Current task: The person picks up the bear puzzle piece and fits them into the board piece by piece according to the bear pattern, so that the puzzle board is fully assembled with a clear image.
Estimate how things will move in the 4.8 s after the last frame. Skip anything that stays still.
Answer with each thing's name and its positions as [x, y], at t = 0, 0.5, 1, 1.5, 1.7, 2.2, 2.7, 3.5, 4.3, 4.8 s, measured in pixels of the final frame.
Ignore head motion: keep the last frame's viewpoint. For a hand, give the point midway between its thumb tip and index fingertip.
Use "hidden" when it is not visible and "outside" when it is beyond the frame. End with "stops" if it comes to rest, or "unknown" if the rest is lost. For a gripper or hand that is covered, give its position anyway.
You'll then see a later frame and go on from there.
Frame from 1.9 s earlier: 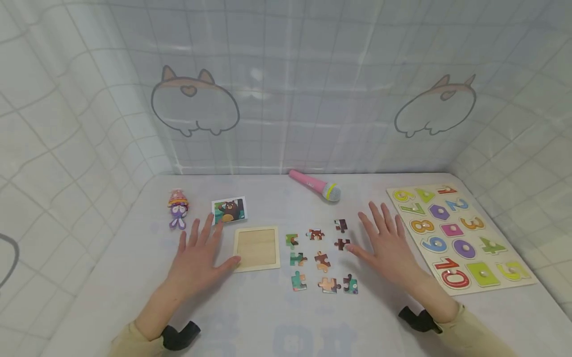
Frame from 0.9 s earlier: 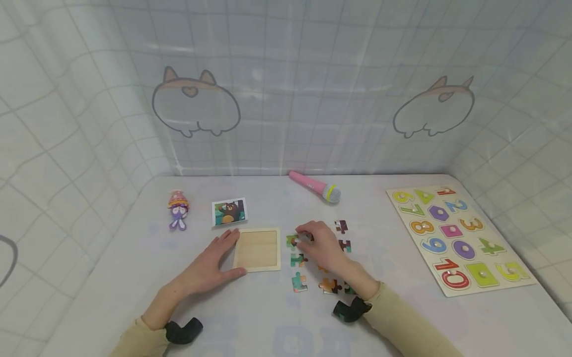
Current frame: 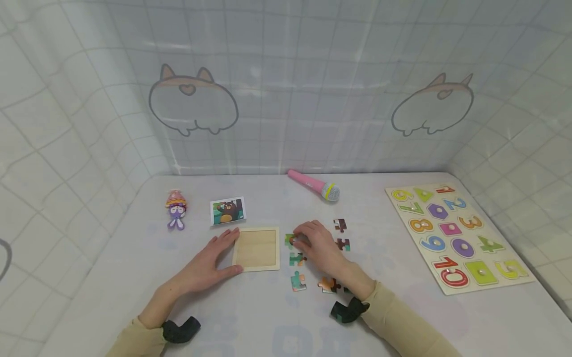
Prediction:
light green and brown corner puzzle piece: [290, 239] [291, 237] [278, 236] [256, 238] [249, 238] stops
right hand: [285, 242] [286, 237] [273, 238] [251, 237] [244, 238] [239, 237] [239, 238] [238, 241] [241, 238] [246, 240]

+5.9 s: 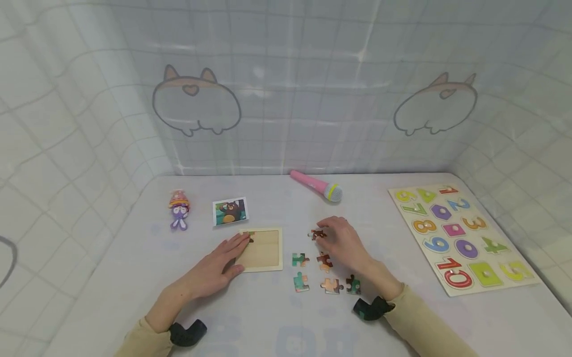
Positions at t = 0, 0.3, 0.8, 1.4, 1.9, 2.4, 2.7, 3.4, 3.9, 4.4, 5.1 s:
bear face puzzle piece: [317, 234] [317, 234] [317, 234] [316, 235] [317, 234] [316, 235] [316, 235] [316, 235] [307, 236] [283, 237] [269, 238]
right hand: [310, 235] [312, 234] [311, 237] [311, 238] [312, 238] [312, 237] [311, 237] [311, 237] [302, 237] [276, 240] [260, 241]

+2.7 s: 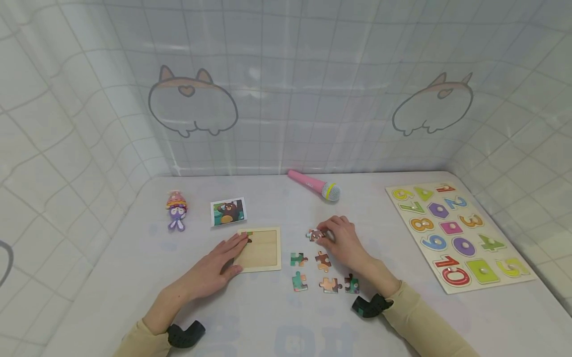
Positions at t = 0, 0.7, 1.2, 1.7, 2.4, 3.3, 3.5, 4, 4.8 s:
bear face puzzle piece: [315, 235] [314, 235] [306, 236] [281, 237] [267, 238] [257, 236] stops
right hand: [310, 237] [309, 237] [300, 237] [275, 240] [259, 241] [251, 238] stops

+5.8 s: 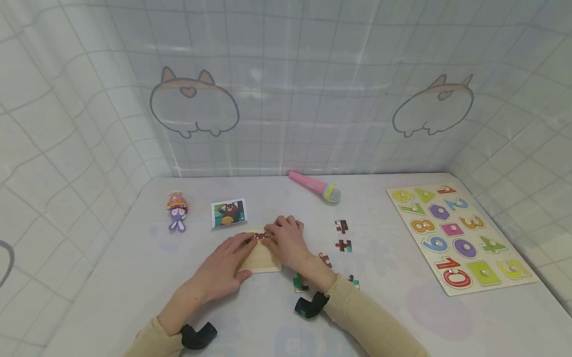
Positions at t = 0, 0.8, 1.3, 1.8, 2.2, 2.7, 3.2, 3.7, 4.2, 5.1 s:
right hand: [253, 237] [258, 234] [257, 235] [262, 237] [297, 234] [328, 231] [336, 226] stops

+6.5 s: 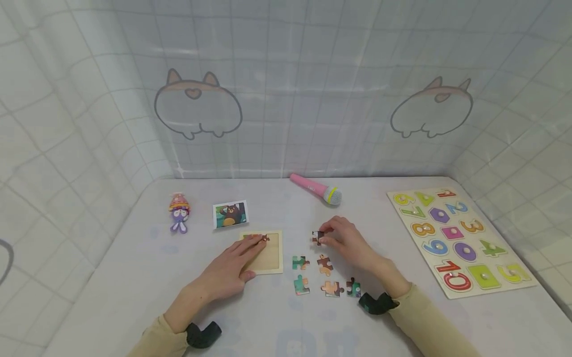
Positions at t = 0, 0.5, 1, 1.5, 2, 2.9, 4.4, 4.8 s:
dark brown corner puzzle piece: [318, 237] [284, 240] [270, 238] stops
right hand: [312, 239] [277, 242] [259, 240] [264, 240] [264, 240] [264, 241] [300, 236] [317, 239]

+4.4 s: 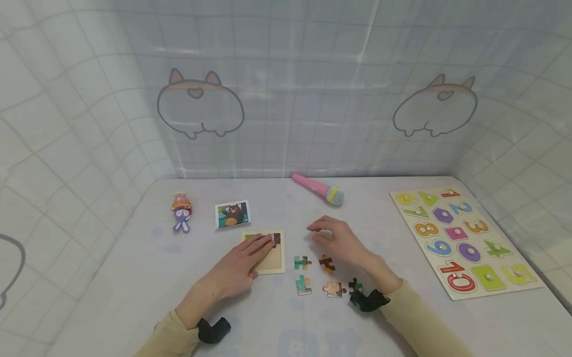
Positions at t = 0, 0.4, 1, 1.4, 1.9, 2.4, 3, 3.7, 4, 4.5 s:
teal green edge puzzle piece: [301, 263] [301, 263] [301, 263] [302, 262] [300, 260] [301, 261] [293, 255] [257, 251] [253, 252] [250, 251]
left hand: [256, 257] [257, 257] [257, 257] [258, 257] [254, 257] [245, 261] stops
right hand: [302, 236] [319, 239] [298, 263] [296, 266] [295, 266] [295, 264] [287, 257] [253, 254] [248, 255] [245, 255]

